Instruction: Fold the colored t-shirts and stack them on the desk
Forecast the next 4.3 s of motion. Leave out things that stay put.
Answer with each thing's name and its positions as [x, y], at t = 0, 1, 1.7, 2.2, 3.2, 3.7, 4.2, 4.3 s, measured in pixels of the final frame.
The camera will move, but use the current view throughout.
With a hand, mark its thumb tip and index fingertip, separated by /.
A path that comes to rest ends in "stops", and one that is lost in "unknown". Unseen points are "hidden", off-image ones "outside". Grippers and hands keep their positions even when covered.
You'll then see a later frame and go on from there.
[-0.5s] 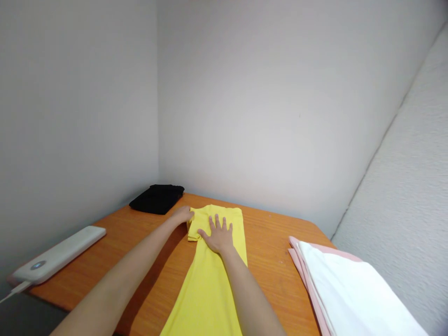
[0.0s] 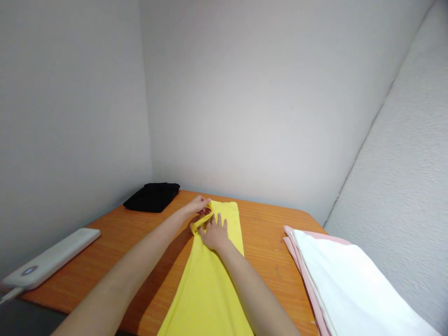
yellow t-shirt: [210, 275] [203, 271] [199, 269] [175, 314] outside [187, 302] outside outside
left hand: [212, 204]/[210, 206] [217, 232]/[217, 218] [217, 228]/[216, 220] [198, 242]/[205, 230] unknown
right hand: [197, 228]/[207, 216] [205, 205]/[205, 204] [204, 203]/[208, 200] outside/[238, 316] outside [237, 270]/[252, 286] [256, 334]/[259, 331] outside/[304, 325]

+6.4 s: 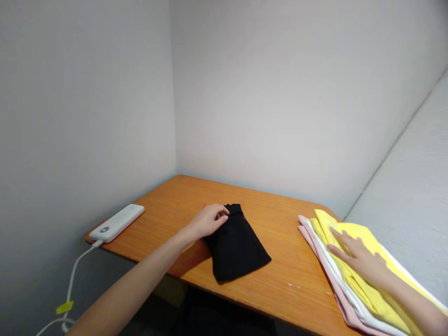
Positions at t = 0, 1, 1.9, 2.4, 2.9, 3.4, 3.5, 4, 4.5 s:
black WE11DONE t-shirt: [235, 243] [260, 279] [248, 276] [234, 241] [231, 241] [231, 244] [232, 241] [232, 246] [222, 240]
left hand: [226, 219]/[228, 217] [230, 279]/[224, 269] [162, 171]/[166, 161] [222, 216]/[219, 206] [221, 213]/[219, 204] [235, 234]/[236, 220] [238, 240]/[238, 224] [295, 318]/[291, 304] [236, 259]/[236, 256]

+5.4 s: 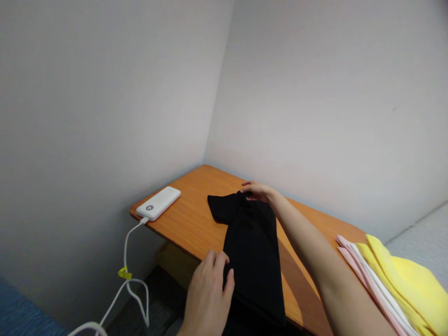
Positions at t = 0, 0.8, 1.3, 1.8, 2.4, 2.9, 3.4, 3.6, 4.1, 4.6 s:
black WE11DONE t-shirt: [252, 252] [245, 254] [244, 253] [258, 249] [246, 257] [257, 257] [267, 276] [266, 276] [265, 247] [264, 244]
left hand: [227, 268]/[230, 267] [222, 198]/[213, 195] [236, 186]/[231, 190] [258, 230]/[259, 220] [261, 229]/[260, 217] [239, 237]/[249, 232] [227, 271]/[258, 266] [230, 276]/[253, 268] [246, 241]/[241, 247] [258, 236]/[258, 220]
right hand: [241, 193]/[240, 187] [236, 213]/[243, 203] [238, 218]/[249, 207] [229, 284]/[230, 250] [258, 220]/[260, 209] [272, 257]/[264, 232] outside/[287, 286] [315, 329]/[286, 292] [288, 250]/[290, 267] [273, 246]/[274, 231]

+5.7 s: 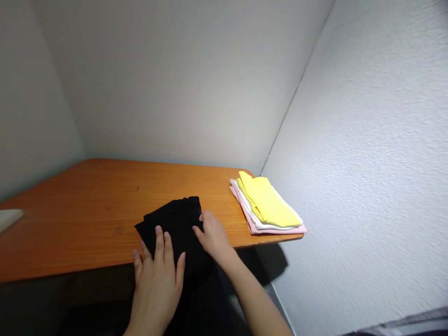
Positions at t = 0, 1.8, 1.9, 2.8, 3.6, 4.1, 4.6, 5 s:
yellow t-shirt: [267, 202] hidden [195, 171] [51, 170] [55, 167] stops
black WE11DONE t-shirt: [176, 233] hidden [195, 149] [79, 181] stops
black Chanel logo t-shirt: hidden hidden [210, 185] [80, 152] [142, 154] [221, 209] [213, 215] [215, 224]
white t-shirt: [256, 220] hidden [195, 175] [65, 163] stops
pink t-shirt: [252, 227] hidden [212, 181] [75, 157] [78, 154] stops
left hand: [182, 256]/[170, 231] [131, 229]/[125, 217] [131, 230]/[126, 217] [132, 228]/[125, 217] [130, 230]/[124, 217] [133, 230]/[126, 218] [194, 238]/[203, 225] [208, 240]/[205, 248]

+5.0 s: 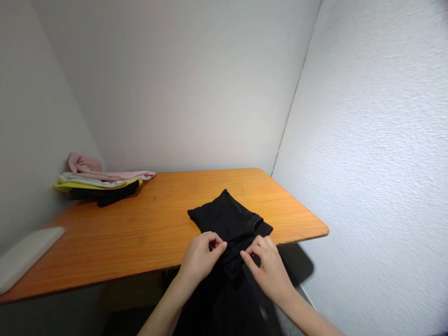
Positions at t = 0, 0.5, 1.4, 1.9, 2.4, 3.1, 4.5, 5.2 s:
black Chanel logo t-shirt: [230, 226] [229, 227] [235, 245] [286, 273] [216, 227] [212, 226] [212, 220] [211, 214]
left hand: [225, 243]/[222, 251] [227, 250]/[223, 254] [122, 191]/[135, 189] unknown
right hand: [244, 252]/[249, 261] [244, 246]/[249, 253] [329, 189]/[316, 183] unknown

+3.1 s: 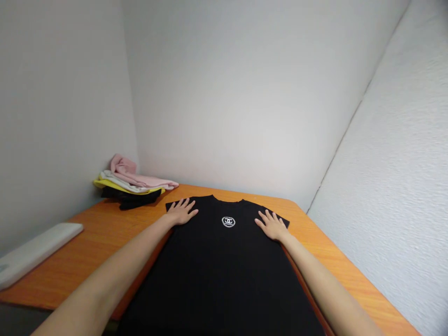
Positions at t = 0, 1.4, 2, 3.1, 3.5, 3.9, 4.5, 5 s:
black Chanel logo t-shirt: [225, 266] [228, 259] [228, 253] [236, 266] [217, 248] [200, 265] [206, 265] [209, 263]
left hand: [198, 211]/[194, 202] [205, 225]/[201, 214] [296, 309]/[283, 272] [326, 321]/[321, 301] [208, 264]/[198, 268] [147, 294]/[143, 300] [170, 321]/[171, 293] [184, 208]/[180, 212]
right hand: [256, 221]/[260, 213] [254, 237]/[260, 224] [278, 216]/[283, 210] [289, 206]/[290, 206] [238, 175]/[240, 173] [198, 189]/[201, 190] [199, 204]/[205, 198] [201, 206]/[210, 195]

